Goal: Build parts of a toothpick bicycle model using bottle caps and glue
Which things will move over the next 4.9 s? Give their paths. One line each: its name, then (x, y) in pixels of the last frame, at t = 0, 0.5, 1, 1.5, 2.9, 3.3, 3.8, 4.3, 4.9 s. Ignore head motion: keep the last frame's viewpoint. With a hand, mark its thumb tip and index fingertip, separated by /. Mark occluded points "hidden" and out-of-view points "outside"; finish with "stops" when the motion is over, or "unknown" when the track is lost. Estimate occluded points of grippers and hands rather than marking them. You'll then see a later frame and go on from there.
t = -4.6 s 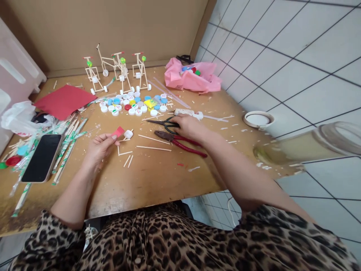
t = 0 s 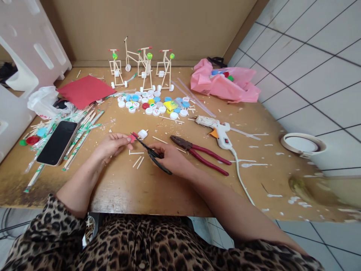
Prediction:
black scissors: (151, 152) (151, 152) (159, 136) (157, 138) (155, 151) (151, 152) stops
small red paper piece: (132, 139) (133, 140) (143, 142) (145, 146) (134, 132) stops
left hand: (136, 140)/(133, 143) (137, 141)/(133, 145) (148, 144)/(145, 146) (151, 150)/(147, 153) (139, 134)/(132, 138) (143, 138)/(135, 139) stops
right hand: (147, 157)/(143, 155) (147, 157)/(142, 152) (143, 147)/(151, 135) (142, 147)/(149, 134) (141, 153)/(146, 150) (138, 155)/(143, 152) stops

